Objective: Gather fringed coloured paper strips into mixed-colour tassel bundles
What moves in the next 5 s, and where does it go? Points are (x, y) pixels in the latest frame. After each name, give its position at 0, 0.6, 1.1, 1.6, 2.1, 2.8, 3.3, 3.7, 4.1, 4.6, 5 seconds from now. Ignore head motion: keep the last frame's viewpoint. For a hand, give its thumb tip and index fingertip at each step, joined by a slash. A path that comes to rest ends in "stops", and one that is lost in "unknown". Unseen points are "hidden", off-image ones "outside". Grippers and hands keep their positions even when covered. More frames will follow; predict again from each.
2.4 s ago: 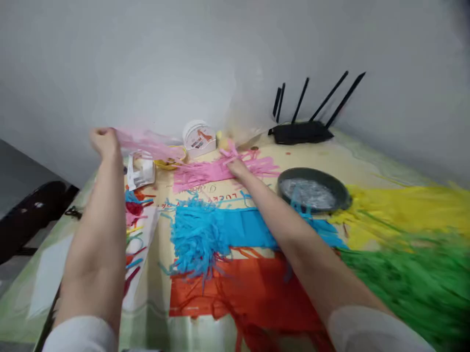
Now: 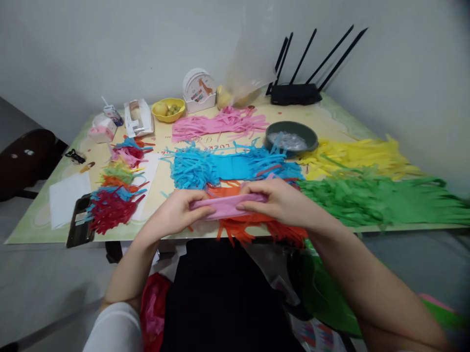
pink fringed paper sheet: (226, 206) (222, 202) (225, 204) (222, 205) (225, 208) (222, 212) (222, 211) (223, 205) (226, 183) (219, 209) (220, 210)
left hand: (216, 209)/(204, 218) (200, 206)/(206, 214) (213, 206)/(212, 211) (204, 206)/(209, 209) (219, 210)/(213, 217) (208, 216)/(217, 220) (215, 212)/(223, 213) (214, 204)/(223, 201) (218, 187)/(222, 185) (198, 186)/(203, 188) (209, 187)/(209, 191)
right hand: (239, 205)/(240, 206) (249, 201)/(244, 207) (241, 203)/(238, 199) (244, 204)/(236, 206) (240, 208)/(232, 204) (243, 208)/(235, 213) (236, 217)/(224, 210) (225, 211)/(219, 210) (224, 190)/(218, 185) (280, 143)/(286, 143) (285, 141)/(283, 141)

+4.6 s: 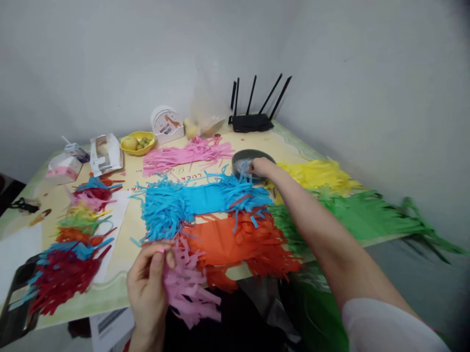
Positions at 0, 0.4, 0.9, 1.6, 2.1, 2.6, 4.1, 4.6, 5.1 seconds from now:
pink fringed paper sheet: (185, 282) (189, 277) (185, 283) (189, 293) (194, 296) (185, 288) hidden hidden hidden
left hand: (160, 253)/(166, 253) (174, 248)/(176, 251) (172, 249)/(174, 249) (191, 268)/(193, 268) (186, 271)/(186, 264) (180, 270)/(175, 273) (292, 229)/(294, 227) (299, 212)/(293, 214) (311, 194)/(301, 197)
right hand: (248, 172)/(253, 172) (251, 170)/(250, 169) (250, 162)/(246, 159) (193, 270)/(193, 264) (186, 273)/(191, 266) (183, 257)/(187, 262) (328, 179)/(329, 177) (338, 174)/(330, 174) (332, 166)/(335, 166)

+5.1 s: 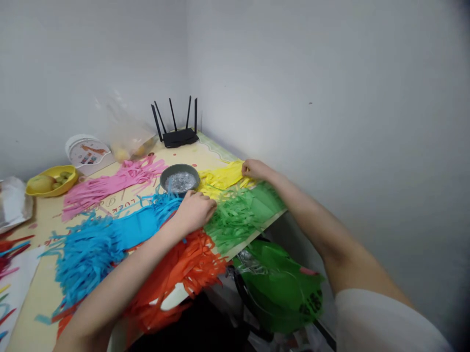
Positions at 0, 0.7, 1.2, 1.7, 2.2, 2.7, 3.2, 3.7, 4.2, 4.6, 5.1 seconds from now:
yellow fringed paper sheet: (226, 175) (231, 172) (206, 162) (138, 190) (90, 295) (94, 286) (95, 304) (107, 300) (99, 312) (105, 329) (115, 330)
left hand: (214, 207)/(211, 210) (220, 171)/(221, 168) (186, 141)/(186, 141) (87, 220)/(85, 221) (26, 343)/(36, 332) outside/(39, 329) (37, 347)/outside outside/(55, 326) outside outside outside
right hand: (239, 173)/(242, 172) (224, 185)/(222, 182) (220, 180)/(222, 175) (221, 174)/(223, 177) (87, 303)/(70, 303) (73, 311)/(94, 302) (85, 331)/(64, 276) (115, 310)/(91, 306) (97, 330)/(93, 338) (92, 346)/outside outside/(114, 339)

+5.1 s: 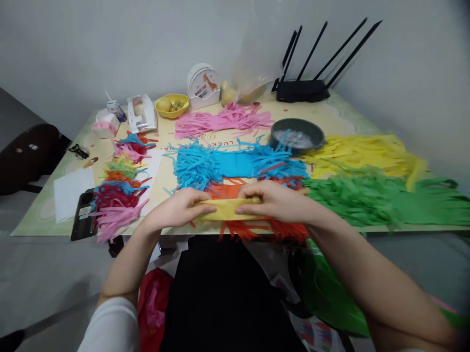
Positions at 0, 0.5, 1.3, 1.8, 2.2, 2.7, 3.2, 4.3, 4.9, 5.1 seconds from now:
yellow fringed paper sheet: (228, 208) (227, 202) (232, 209) (230, 207) (229, 202) (229, 204) (228, 203) (230, 207) (234, 191) (228, 181)
left hand: (219, 211)/(206, 217) (206, 203)/(213, 200) (220, 209)/(216, 203) (219, 206)/(212, 209) (211, 200)/(216, 200) (214, 204)/(214, 200) (214, 204)/(221, 200) (217, 207)/(226, 205) (226, 183)/(232, 178) (220, 174)/(224, 173)
right hand: (235, 208)/(240, 209) (249, 202)/(244, 199) (245, 215)/(250, 222) (243, 204)/(245, 206) (248, 202)/(242, 201) (248, 205)/(241, 200) (246, 205)/(239, 198) (236, 211)/(227, 211) (230, 182)/(226, 182) (228, 182)/(224, 180)

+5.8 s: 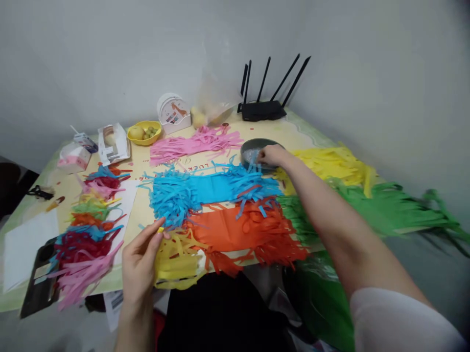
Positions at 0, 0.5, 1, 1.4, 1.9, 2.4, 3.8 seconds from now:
yellow fringed paper sheet: (176, 259) (182, 267) (183, 274) (185, 267) (188, 277) (182, 287) (179, 285)
left hand: (162, 232)/(160, 220) (181, 234)/(179, 233) (173, 241)/(172, 240) (175, 240)/(174, 238) (186, 248)/(186, 246) (182, 256)/(184, 255) (184, 262)/(182, 247)

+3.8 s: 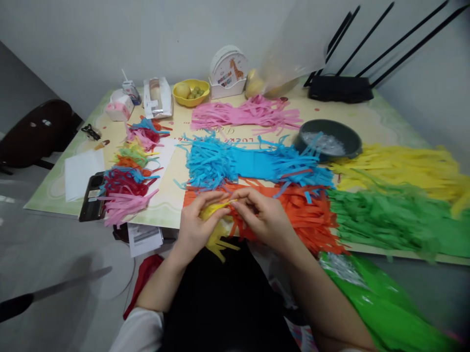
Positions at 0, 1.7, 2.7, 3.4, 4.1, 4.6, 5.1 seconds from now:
yellow fringed paper sheet: (218, 227) hidden hidden hidden hidden (125, 210) (125, 210)
green fringed paper sheet: hidden hidden (447, 203) outside outside (334, 131) (231, 175)
right hand: (233, 203)/(230, 202) (328, 237)/(316, 231) outside outside unknown

